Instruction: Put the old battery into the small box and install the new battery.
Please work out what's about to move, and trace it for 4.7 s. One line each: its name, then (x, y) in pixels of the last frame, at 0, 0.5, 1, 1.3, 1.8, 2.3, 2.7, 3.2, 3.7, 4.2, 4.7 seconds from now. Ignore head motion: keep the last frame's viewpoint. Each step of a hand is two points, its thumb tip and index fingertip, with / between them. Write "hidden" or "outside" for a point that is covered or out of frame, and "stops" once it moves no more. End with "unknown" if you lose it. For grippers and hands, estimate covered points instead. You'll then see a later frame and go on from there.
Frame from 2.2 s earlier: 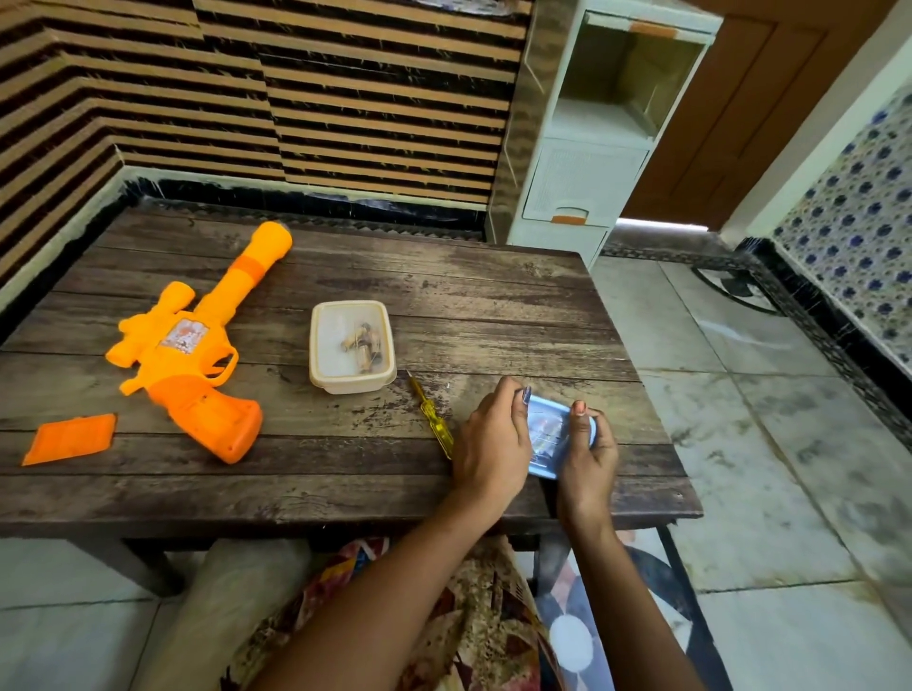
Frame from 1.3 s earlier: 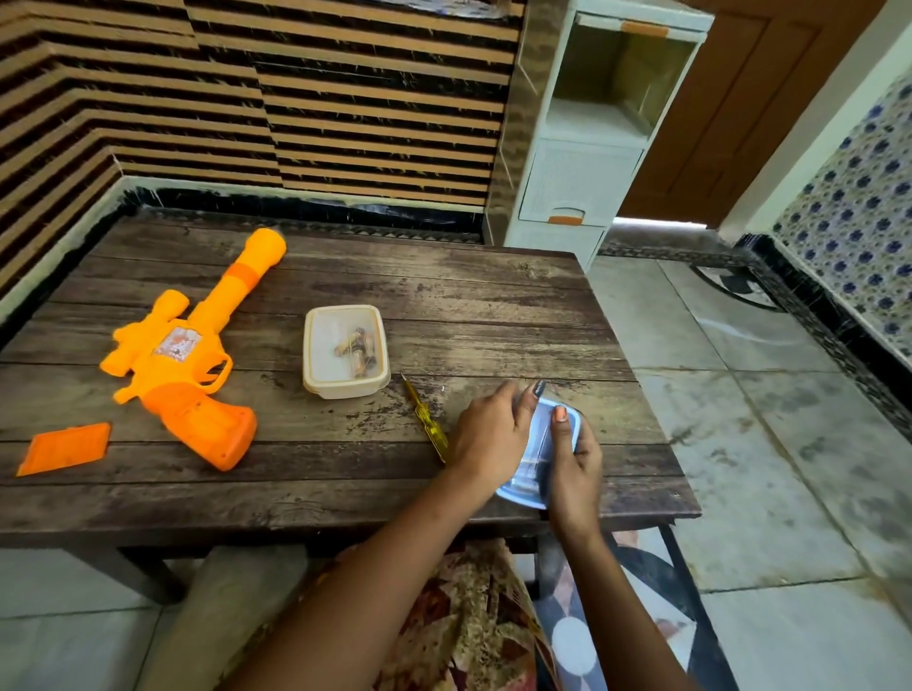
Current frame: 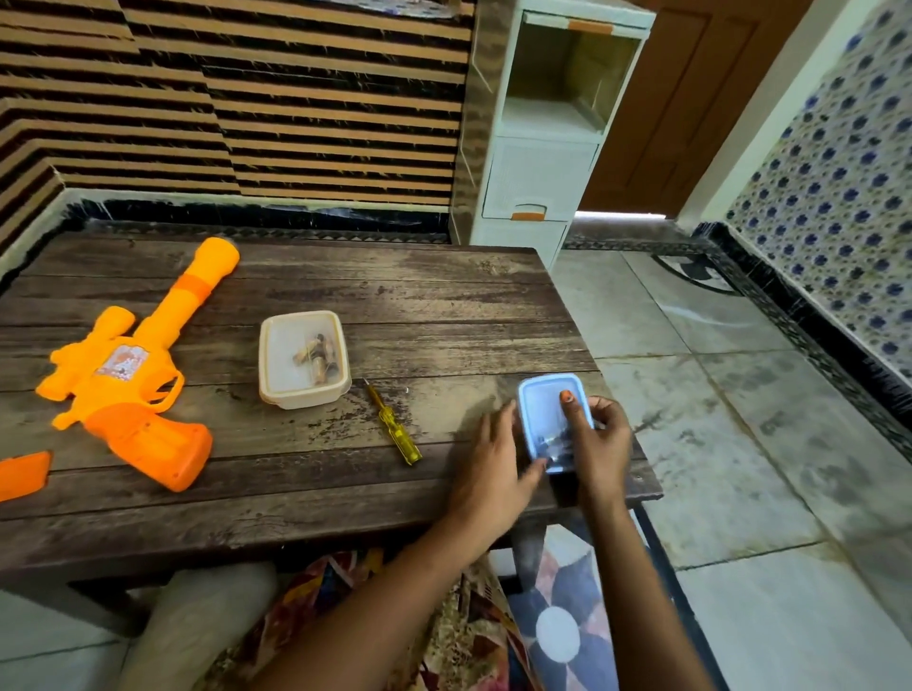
small blue lidded box: (553, 420) (577, 419) (575, 416) (584, 421) stops
white plastic container: (304, 366) (304, 366) (304, 366) (304, 366) (299, 361) (309, 384) (308, 420) (313, 423) (314, 423) stops
clear lid with beige rim: (304, 355) (304, 355) (304, 355) (304, 355) (298, 352) (305, 375) (303, 413) stops
left hand: (546, 451)/(516, 395) (573, 477)/(551, 405) (523, 469)/(506, 407) (452, 460)/(450, 405) (320, 405)/(323, 361) (303, 429)/(327, 396) (316, 478)/(320, 421) (325, 470)/(320, 428) (328, 452)/(325, 429) (300, 471)/(340, 410) (291, 459)/(337, 406)
right hand: (566, 393)/(571, 402) (602, 397)/(595, 409) (588, 400)/(601, 384) (497, 402)/(500, 390) (365, 401)/(360, 383) (340, 429)/(375, 346) (316, 472)/(353, 346) (320, 475)/(338, 359) (324, 486)/(341, 360) (318, 485)/(339, 362) (324, 480)/(340, 367)

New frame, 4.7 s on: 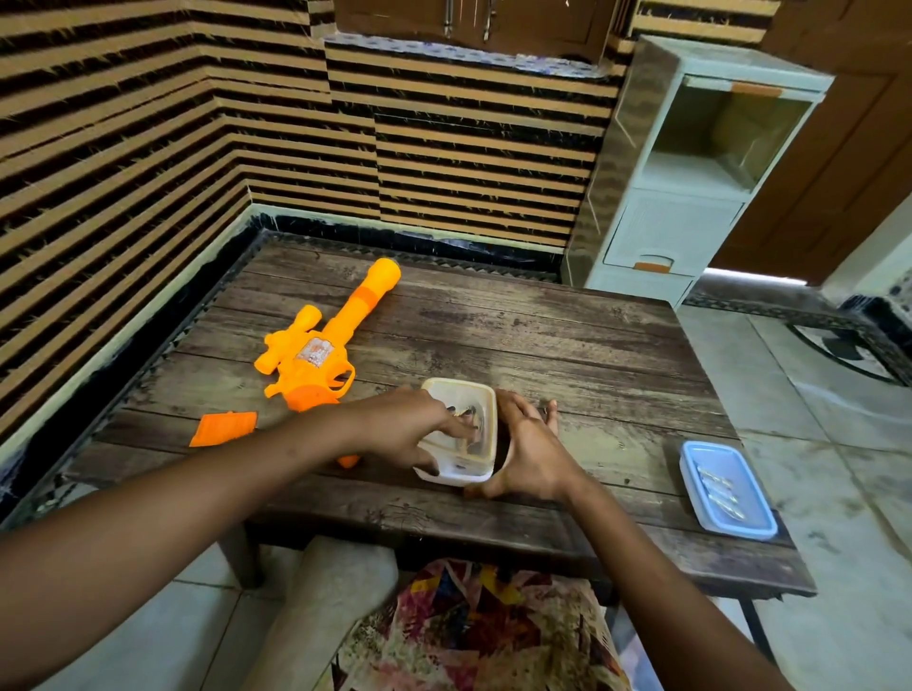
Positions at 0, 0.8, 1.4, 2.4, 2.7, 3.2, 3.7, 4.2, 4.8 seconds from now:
clear lid with beige rim: (459, 423) (464, 306) (470, 352) (466, 362) stops
black and copper AA battery: hidden (459, 423) (459, 423) (459, 423) (459, 423) (448, 422) (452, 401) (429, 406) (355, 420)
left hand: (443, 461)/(484, 422) (423, 277)/(430, 267) (429, 363)/(431, 358) (352, 421)/(308, 387) (360, 409)/(259, 401) (382, 414)/(318, 395) (348, 402)/(327, 398) (302, 397)/(313, 386) (307, 402)/(299, 390)
right hand: (462, 487)/(485, 387) (489, 391)/(509, 350) (510, 373)/(501, 365) (512, 367)/(498, 361) (459, 406)/(440, 400) (457, 430)/(429, 408) (458, 393)/(456, 372) (424, 400)/(420, 379) (356, 421)/(342, 398)

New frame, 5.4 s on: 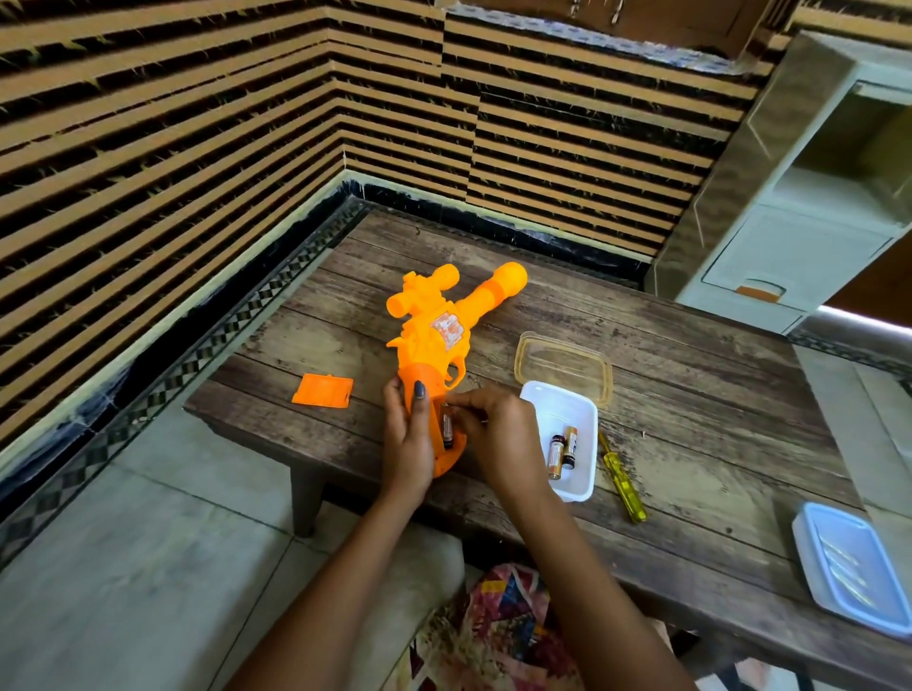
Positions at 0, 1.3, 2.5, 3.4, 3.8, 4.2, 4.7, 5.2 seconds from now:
black and copper AA battery: (556, 456) (556, 456) (526, 454) (449, 414) (424, 408) (417, 404) (421, 409) (424, 412)
left hand: (423, 382)/(418, 369) (421, 378)/(417, 369) (401, 384)/(420, 381) (397, 372)/(407, 379) (393, 381)/(402, 381) (393, 387)/(407, 378) stops
right hand: (455, 408)/(439, 394) (444, 405)/(436, 399) (535, 460)/(517, 427) (468, 423)/(461, 407) (436, 426)/(420, 414) (433, 426)/(421, 419) (428, 397)/(430, 399) (446, 400)/(442, 393)

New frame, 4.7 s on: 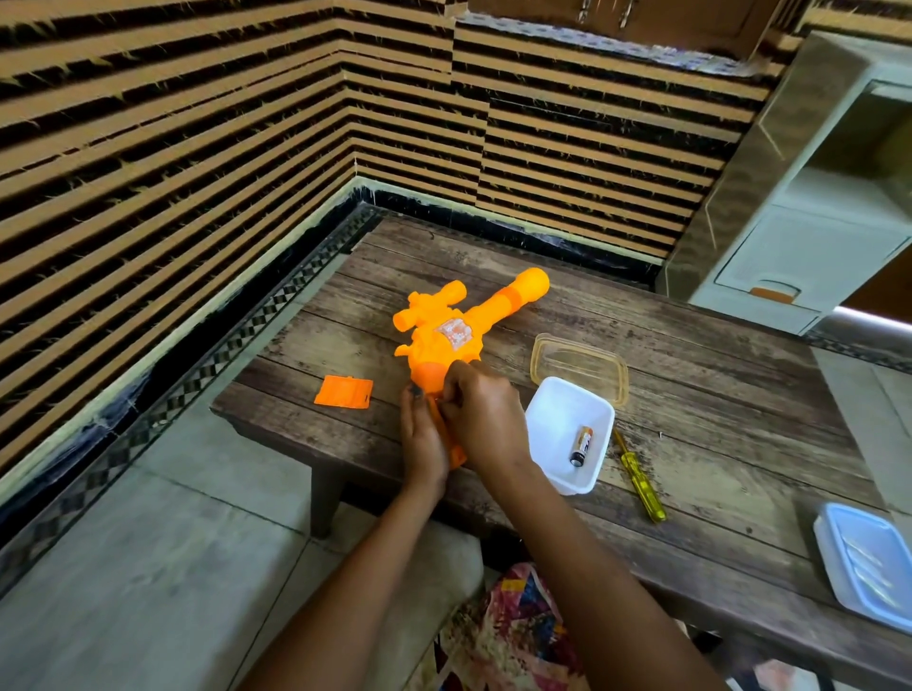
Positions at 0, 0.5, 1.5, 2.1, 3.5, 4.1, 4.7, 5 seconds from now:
black and copper AA battery: (581, 446) (581, 446) (560, 397) (463, 414) (445, 416) (447, 420) (445, 412) (446, 411)
right hand: (448, 398)/(450, 400) (466, 400)/(462, 393) (540, 419)/(553, 375) (480, 426)/(461, 407) (459, 432)/(453, 425) (457, 423)/(441, 418) (468, 428)/(446, 426) (465, 428)/(444, 429)

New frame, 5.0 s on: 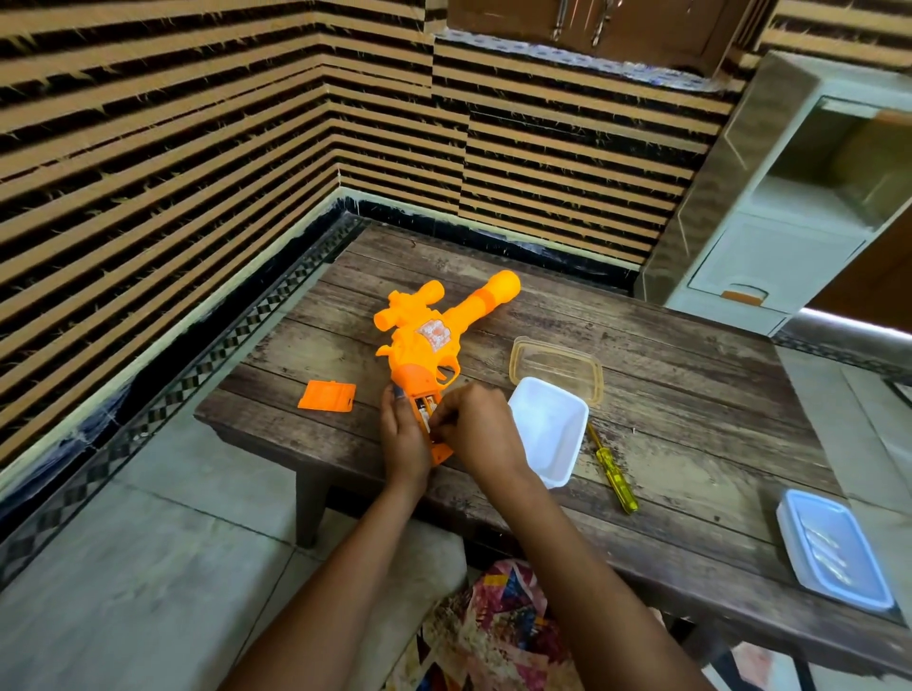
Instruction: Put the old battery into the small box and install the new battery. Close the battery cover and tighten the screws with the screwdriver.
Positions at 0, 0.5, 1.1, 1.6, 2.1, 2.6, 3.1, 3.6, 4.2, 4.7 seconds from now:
orange toy gun: (433, 342) (422, 350) (418, 351) (412, 359) stops
orange battery cover: (326, 396) (326, 396) (326, 396) (340, 395) (343, 393) (368, 403) (383, 439) (398, 436) (405, 434) (409, 433)
black and copper AA battery: (426, 412) (423, 430) (410, 426) (409, 431) (408, 431) (409, 431) (409, 430) hidden hidden hidden
left hand: (399, 389)/(411, 379) (423, 405)/(420, 394) (419, 426)/(410, 398) (344, 390)/(342, 364) (338, 393)/(339, 380) (368, 414)/(361, 374) (379, 439)/(369, 417) (392, 430)/(373, 408) (389, 452)/(377, 432) (401, 451)/(394, 444)
right hand: (446, 428)/(424, 429) (416, 458)/(433, 405) (396, 470)/(424, 417) (397, 476)/(426, 422) (396, 474)/(429, 419) (397, 475)/(428, 419) (396, 475)/(427, 418) (397, 476)/(428, 421) (395, 466)/(431, 417) (401, 463)/(429, 418)

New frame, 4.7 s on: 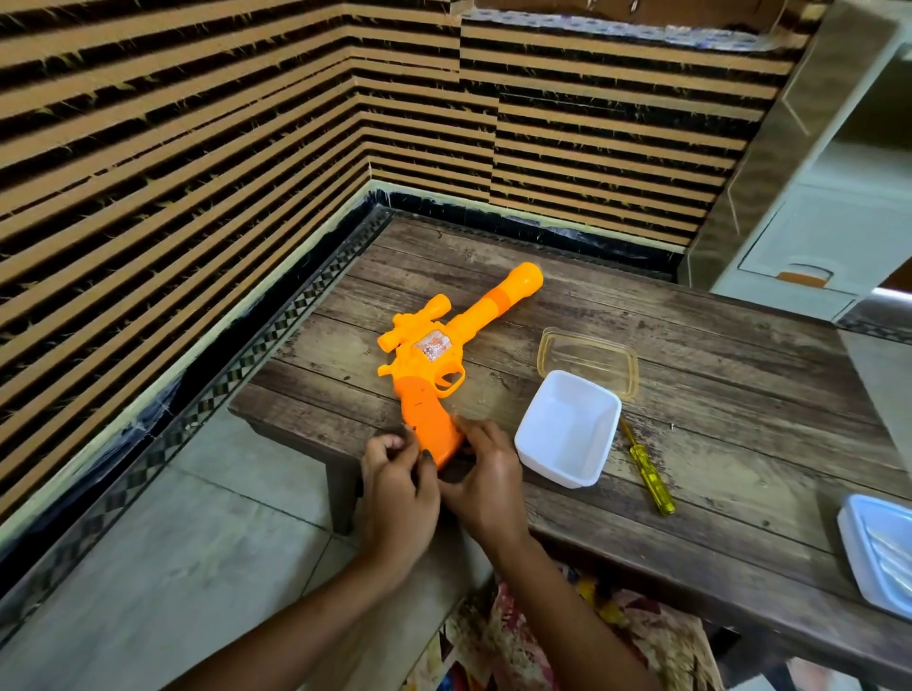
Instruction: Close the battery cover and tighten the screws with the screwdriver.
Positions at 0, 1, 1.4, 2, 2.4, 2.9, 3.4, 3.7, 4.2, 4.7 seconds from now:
tiny metal screw: (671, 425) (671, 425) (671, 425) (671, 425) (671, 425) (671, 425) (671, 425) (662, 423) (679, 402) (492, 381)
left hand: (423, 446)/(417, 438) (414, 428)/(410, 419) (416, 456)/(423, 463) (419, 405)/(413, 386) (420, 404)/(404, 383) (422, 404)/(406, 380) (421, 404)/(407, 380) (422, 405)/(403, 382) (423, 406)/(406, 381) (424, 404)/(405, 373)
right hand: (422, 458)/(452, 412) (415, 464)/(452, 413) (415, 465)/(456, 410) (424, 472)/(454, 416) (436, 472)/(461, 418) (631, 395)/(635, 375) (662, 418)/(670, 419) (668, 419)/(667, 422) (680, 400)/(674, 403) (515, 381)/(504, 373)

